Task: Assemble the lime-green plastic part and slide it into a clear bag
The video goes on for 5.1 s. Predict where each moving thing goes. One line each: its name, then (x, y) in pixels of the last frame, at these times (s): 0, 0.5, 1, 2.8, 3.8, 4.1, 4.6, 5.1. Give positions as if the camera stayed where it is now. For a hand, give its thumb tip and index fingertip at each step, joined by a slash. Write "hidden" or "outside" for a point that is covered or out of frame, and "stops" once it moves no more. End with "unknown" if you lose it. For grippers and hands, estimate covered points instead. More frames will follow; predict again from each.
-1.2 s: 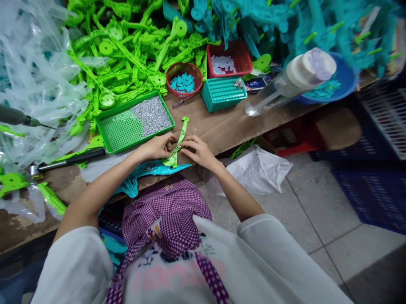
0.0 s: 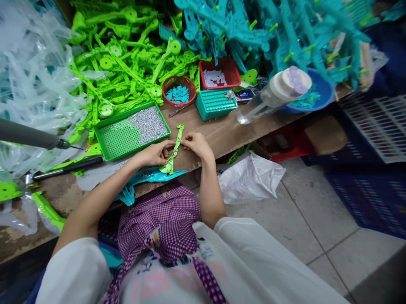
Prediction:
lime-green plastic part: (175, 152) (174, 152) (173, 152) (170, 167) (173, 154) stops
left hand: (166, 163)/(176, 144) (165, 163)/(179, 147) (166, 163)/(179, 149) (164, 165)/(173, 158) (165, 165)/(176, 141) stops
right hand: (180, 142)/(180, 143) (180, 143)/(180, 145) (180, 140)/(181, 140) (91, 80)/(89, 79) (172, 157)/(178, 154) (171, 156)/(177, 154) (172, 157)/(180, 156) (179, 139)/(183, 131)

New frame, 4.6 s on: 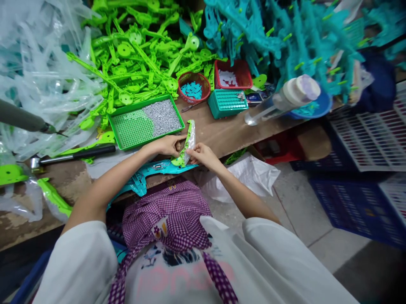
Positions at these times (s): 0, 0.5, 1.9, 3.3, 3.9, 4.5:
right hand: (185, 151)/(192, 151) (193, 133)/(197, 126) (195, 134)/(190, 128) (194, 126)/(198, 128) (195, 127)/(200, 129) (195, 122)/(199, 128)

